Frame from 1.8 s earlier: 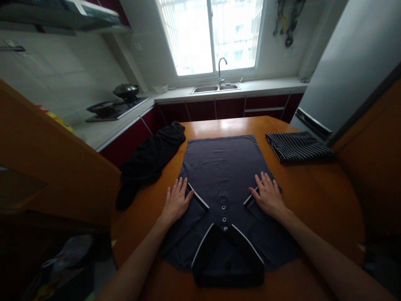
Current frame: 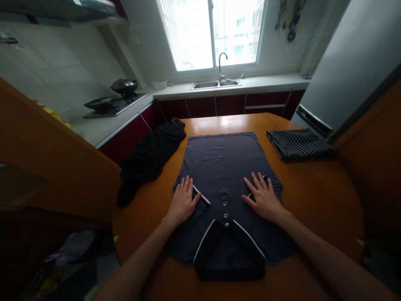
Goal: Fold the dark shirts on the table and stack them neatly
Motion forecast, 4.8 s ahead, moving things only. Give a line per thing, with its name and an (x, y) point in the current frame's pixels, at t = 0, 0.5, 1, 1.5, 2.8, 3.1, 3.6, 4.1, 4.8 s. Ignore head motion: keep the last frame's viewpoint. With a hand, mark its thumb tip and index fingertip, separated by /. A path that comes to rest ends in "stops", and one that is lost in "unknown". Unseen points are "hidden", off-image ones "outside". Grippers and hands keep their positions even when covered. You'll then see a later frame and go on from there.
left hand: (200, 193)/(192, 180) (185, 182)/(186, 177) (181, 181)/(183, 177) (204, 195)/(199, 180) (206, 199)/(204, 182) (206, 198)/(203, 182) (206, 198)/(204, 182) (206, 198)/(204, 183) (211, 214)/(214, 196)
right hand: (243, 196)/(245, 179) (257, 182)/(260, 172) unknown

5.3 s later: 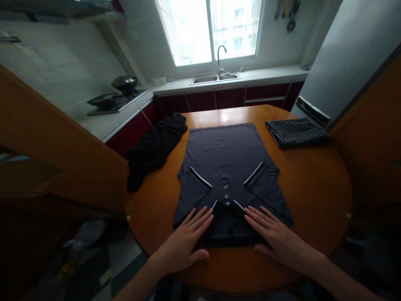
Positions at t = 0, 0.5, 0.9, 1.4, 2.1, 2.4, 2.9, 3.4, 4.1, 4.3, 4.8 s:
left hand: (208, 252)/(215, 216) (201, 236)/(215, 225) (204, 219)/(209, 218) (206, 204)/(208, 198) (202, 200)/(206, 195) (229, 230)/(230, 204) (217, 230)/(216, 203) (184, 216)/(187, 208) (184, 213)/(186, 216) (185, 210)/(190, 211) (202, 230)/(209, 212)
right hand: (258, 243)/(243, 217) (262, 232)/(247, 227) (257, 212)/(252, 211) (253, 199)/(248, 192) (257, 202)/(249, 201) (241, 222)/(230, 203) (252, 226)/(247, 201) (272, 218)/(272, 197) (237, 236)/(227, 215) stops

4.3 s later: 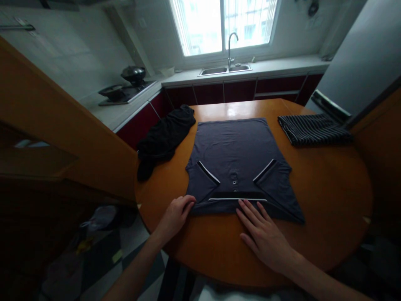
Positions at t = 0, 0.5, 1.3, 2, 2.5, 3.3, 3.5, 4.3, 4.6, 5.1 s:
left hand: (193, 203)/(197, 204) (210, 223)/(217, 206) (201, 215)/(202, 197) (177, 216)/(180, 212) (189, 232)/(189, 208) (211, 227)/(211, 203) (182, 208)/(181, 189) (197, 216)/(206, 203) (183, 223)/(195, 219) (182, 217)/(193, 211)
right hand: (244, 232)/(235, 211) (244, 232)/(236, 212) (254, 226)/(244, 205) (291, 217)/(291, 197) (289, 219)/(290, 197) (266, 229)/(271, 205) (282, 223)/(284, 199) (284, 212)/(278, 193) (297, 226)/(283, 213) (303, 223)/(288, 215)

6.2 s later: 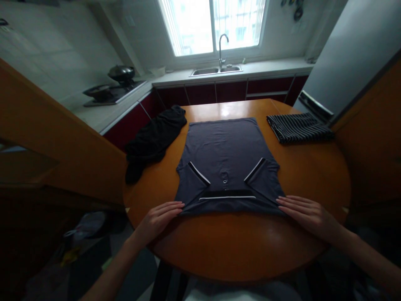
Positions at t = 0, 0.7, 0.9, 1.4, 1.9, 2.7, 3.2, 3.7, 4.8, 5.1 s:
dark grey polo shirt: (226, 166) (227, 175) (228, 174) (226, 161) (226, 157) (225, 153) stops
left hand: (173, 215)/(182, 213) (169, 219)/(178, 219) (172, 207)/(177, 208) (185, 166)/(184, 173) (189, 161)/(188, 163) (191, 145)/(190, 148) (190, 146)/(191, 148) (223, 157)/(225, 147) (182, 182)/(191, 174) (176, 181)/(187, 175)
right hand: (296, 214)/(280, 210) (306, 222)/(289, 217) (299, 203)/(286, 202) (267, 161)/(267, 166) (263, 155)/(261, 158) (259, 143)/(257, 145) (258, 142)/(257, 143) (229, 155)/(227, 145) (269, 177)/(258, 167) (276, 175)/(260, 169)

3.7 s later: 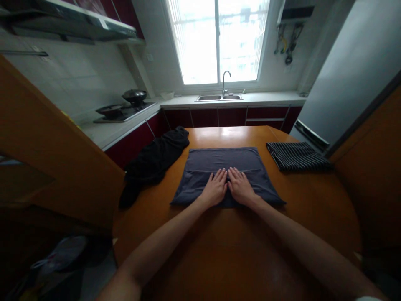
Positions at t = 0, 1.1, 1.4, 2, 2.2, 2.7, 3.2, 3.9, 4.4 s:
dark grey polo shirt: (226, 176) (224, 178) (224, 180) (226, 201) stops
left hand: (224, 184)/(226, 173) (179, 210)/(190, 201) (173, 209)/(186, 202) (178, 196)/(183, 192) (190, 183)/(189, 185) (187, 189)/(184, 192) (186, 186)/(184, 189) (220, 211)/(222, 193) (226, 208)/(229, 192)
right hand: (230, 181)/(228, 171) (272, 209)/(260, 197) (279, 208)/(263, 200) (270, 200)/(262, 196) (263, 184)/(261, 188) (265, 190)/(266, 193) (267, 188)/(267, 191) (242, 208)/(239, 190) (253, 204)/(251, 186)

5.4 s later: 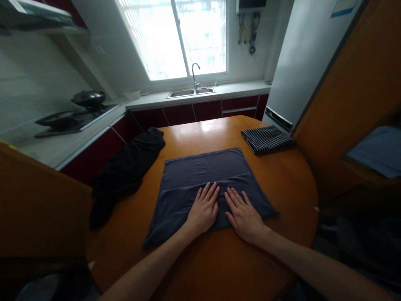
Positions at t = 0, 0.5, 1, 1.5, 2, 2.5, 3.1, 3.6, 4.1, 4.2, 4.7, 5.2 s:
dark grey polo shirt: (207, 190) (209, 191) (210, 192) (211, 192) (211, 193) (210, 193) (212, 204) stops
left hand: (216, 203)/(222, 188) (185, 216)/(180, 197) (154, 204)/(151, 192) (176, 161)/(173, 157) (174, 164)/(170, 162) (154, 176)/(156, 173) (139, 233)/(151, 226) (139, 247)/(153, 237) (163, 224)/(172, 207) (187, 206)/(195, 191) (215, 200)/(214, 183) (165, 205)/(161, 193)
right hand: (229, 210)/(225, 192) (252, 210)/(253, 190) (255, 191)/(254, 176) (234, 150)/(233, 147) (235, 152)/(235, 150) (249, 158)/(246, 158) (273, 200)/(260, 200) (278, 209)/(262, 208) (260, 202)/(246, 191) (239, 194)/(227, 180) (217, 194)/(218, 178) (246, 186)/(249, 173)

